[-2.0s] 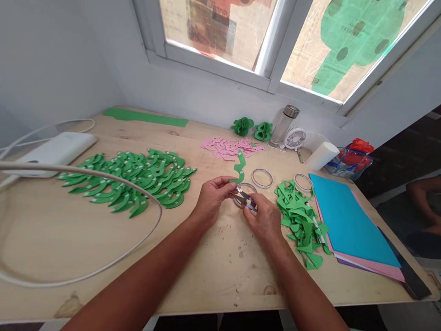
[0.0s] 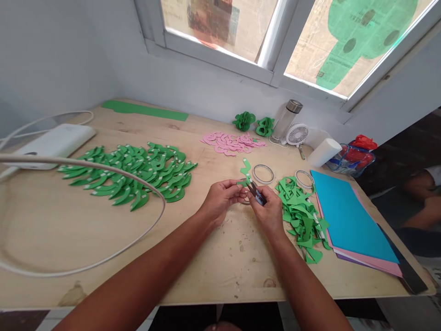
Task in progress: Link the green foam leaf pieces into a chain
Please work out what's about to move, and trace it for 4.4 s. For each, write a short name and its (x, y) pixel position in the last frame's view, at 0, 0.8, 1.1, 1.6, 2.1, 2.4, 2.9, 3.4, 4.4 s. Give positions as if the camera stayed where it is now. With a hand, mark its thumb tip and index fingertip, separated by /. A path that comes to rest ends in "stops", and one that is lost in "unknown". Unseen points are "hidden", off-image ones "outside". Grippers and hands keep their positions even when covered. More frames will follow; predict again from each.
green foam leaf piece: (245, 172) (248, 176) (252, 176) (255, 176) (256, 176) (255, 176) (257, 176) (256, 175) (253, 177)
small thread snips: (256, 193) (260, 189) (259, 190) (258, 191) (258, 190) (258, 191) (258, 191) (256, 192) (266, 189)
left hand: (246, 188)/(245, 186) (246, 187)/(248, 186) (252, 192)/(256, 190) (254, 196)/(258, 195) (253, 196)/(258, 195) (253, 197)/(259, 195) (254, 197)/(260, 194) (254, 196)/(260, 194) (251, 191)/(254, 189)
right hand: (251, 195)/(249, 195) (250, 193)/(251, 197) (251, 192)/(250, 194) (251, 193)/(250, 196) (251, 193)/(250, 196) (250, 193)/(249, 196) (251, 193)/(250, 196) (250, 194)/(248, 194) (259, 187)/(255, 185)

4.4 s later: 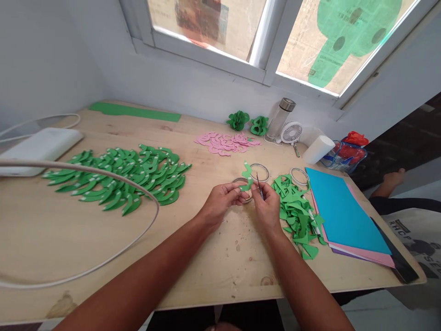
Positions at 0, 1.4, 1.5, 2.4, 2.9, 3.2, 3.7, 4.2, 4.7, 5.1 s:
green foam leaf piece: (247, 177) (239, 183) (236, 183) (236, 202) (235, 203) (234, 200) (228, 191) (224, 186) (227, 185) (228, 187)
small thread snips: (260, 188) (256, 192) (254, 192) (254, 194) (254, 194) (252, 193) (247, 191) (246, 192) (244, 192) (244, 194)
left hand: (245, 191)/(249, 188) (245, 188)/(249, 183) (244, 187)/(247, 183) (245, 187)/(244, 185) (244, 187)/(241, 188) (243, 186)/(240, 189) (238, 182)/(235, 184) (233, 179)/(229, 180) (237, 187)/(240, 184) (235, 189)/(237, 189)
right hand: (253, 186)/(249, 185) (246, 190)/(247, 197) (245, 191)/(245, 197) (244, 192)/(244, 199) (244, 192)/(244, 200) (243, 193)/(243, 197) (243, 195)/(243, 185) (244, 195)/(245, 187) (243, 196)/(246, 189) (242, 197)/(245, 192)

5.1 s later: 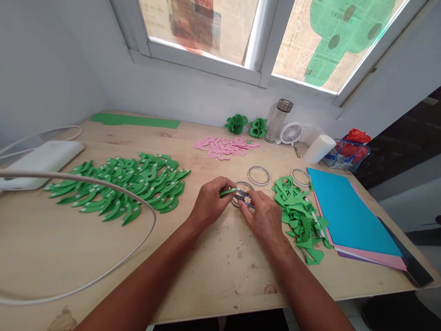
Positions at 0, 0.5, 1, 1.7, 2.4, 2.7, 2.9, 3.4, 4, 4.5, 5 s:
green foam leaf piece: (227, 192) (227, 191) (229, 206) (231, 209) (235, 210) (235, 210) (236, 209) (235, 210) (235, 209) (234, 209) (242, 205)
small thread snips: (244, 199) (243, 199) (255, 192) (257, 192) (254, 194) (254, 193) (254, 193) (253, 193) (253, 194) (258, 192) (261, 191)
left hand: (234, 194)/(236, 194) (236, 191)/(233, 193) (247, 197)/(240, 199) (244, 198)/(240, 195) (246, 198)/(243, 196) (248, 199)/(245, 197) (248, 199)/(245, 197) (248, 198)/(242, 197) (246, 196)/(242, 196) (246, 197)/(242, 197) (247, 202)/(247, 198)
right hand: (242, 202)/(245, 197) (242, 203)/(244, 198) (246, 196)/(246, 197) (248, 195)/(248, 199) (245, 196)/(245, 200) (246, 196)/(245, 199) (245, 195)/(246, 198) (245, 196)/(245, 199) (246, 196)/(243, 199) (250, 192)/(248, 195) (251, 192)/(252, 197)

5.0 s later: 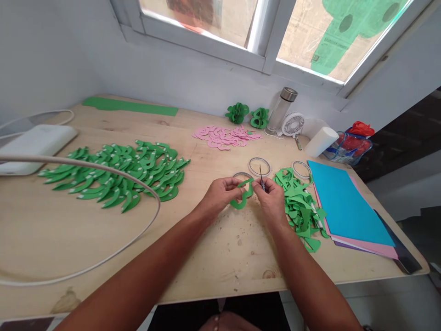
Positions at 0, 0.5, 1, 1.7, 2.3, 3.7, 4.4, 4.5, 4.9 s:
green foam leaf piece: (243, 195) (235, 182) (229, 172) (233, 173) (232, 172) (233, 174) (233, 178) (235, 178) (242, 176)
small thread snips: (263, 181) (256, 177) (247, 187) (243, 193) (243, 194) (240, 195) (255, 186) (253, 185) (261, 181)
left hand: (249, 192)/(248, 188) (240, 182)/(238, 187) (235, 175)/(234, 176) (236, 177)/(236, 174) (235, 177)/(235, 176) (235, 186)/(232, 170) (242, 187)/(236, 174) (244, 189)/(238, 176) (236, 173)/(241, 175)
right hand: (253, 183)/(253, 187) (250, 182)/(247, 181) (240, 191)/(240, 187) (238, 196)/(237, 197) (237, 197)/(237, 197) (235, 199)/(237, 203) (244, 188)/(244, 192) (243, 188)/(244, 193) (249, 184)/(251, 189)

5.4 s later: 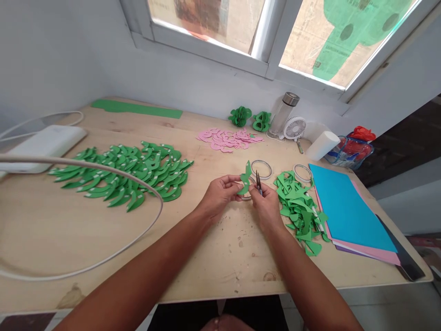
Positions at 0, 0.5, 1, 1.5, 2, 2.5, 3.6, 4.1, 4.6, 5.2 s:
green foam leaf piece: (245, 179) (247, 181) (245, 195) (248, 203) (252, 189) (163, 181) (144, 189) (130, 201) stops
small thread snips: (258, 183) (258, 185) (270, 179) (272, 180) (272, 178) (271, 179) (270, 180) (271, 180) (262, 183) (255, 187)
left hand: (248, 187)/(244, 181) (246, 182)/(245, 183) (248, 189)/(245, 198) (256, 200)/(252, 203) (250, 197)/(247, 198) (171, 180)/(171, 173) (166, 184)/(163, 183) (175, 226)/(177, 217) stops
right hand: (249, 185)/(251, 194) (246, 189)/(249, 195) (257, 182)/(257, 185) (258, 181)/(261, 186) (262, 177)/(261, 184) (261, 179)/(257, 180) (261, 180)/(256, 180) (262, 180)/(255, 180) (255, 184)/(247, 186) (248, 189)/(243, 193)

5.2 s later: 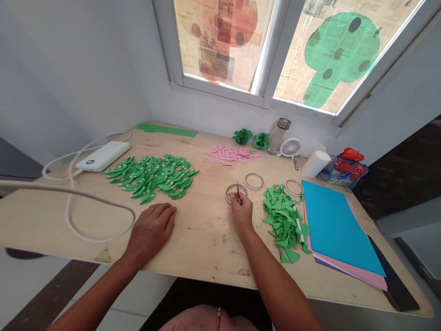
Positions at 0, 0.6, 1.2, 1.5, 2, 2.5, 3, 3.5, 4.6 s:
small thread snips: (238, 194) (229, 200) (236, 198) (260, 174) (268, 168) (269, 172) (255, 183) (241, 194) (243, 197)
thin tape roll: (236, 194) (236, 194) (234, 195) (254, 170) (269, 168) stops
thin tape roll: (254, 181) (254, 181) (254, 181) (254, 181) (253, 182) (242, 178) (242, 186) (233, 191) (244, 190)
left hand: (174, 217)/(178, 213) (172, 219)/(177, 213) (181, 215)/(188, 211) (226, 201)/(232, 200) (250, 188)/(252, 191) (237, 187)/(239, 188) (236, 195)/(238, 195) (220, 179)/(224, 177) (217, 182)/(219, 182)
right hand: (231, 195)/(229, 198) (231, 206)/(229, 200) (236, 204)/(233, 202) (255, 178)/(254, 178) (267, 171)/(266, 171) (260, 172)/(258, 175) (243, 182)/(244, 184) (231, 191)/(231, 194) (243, 200)/(239, 195)

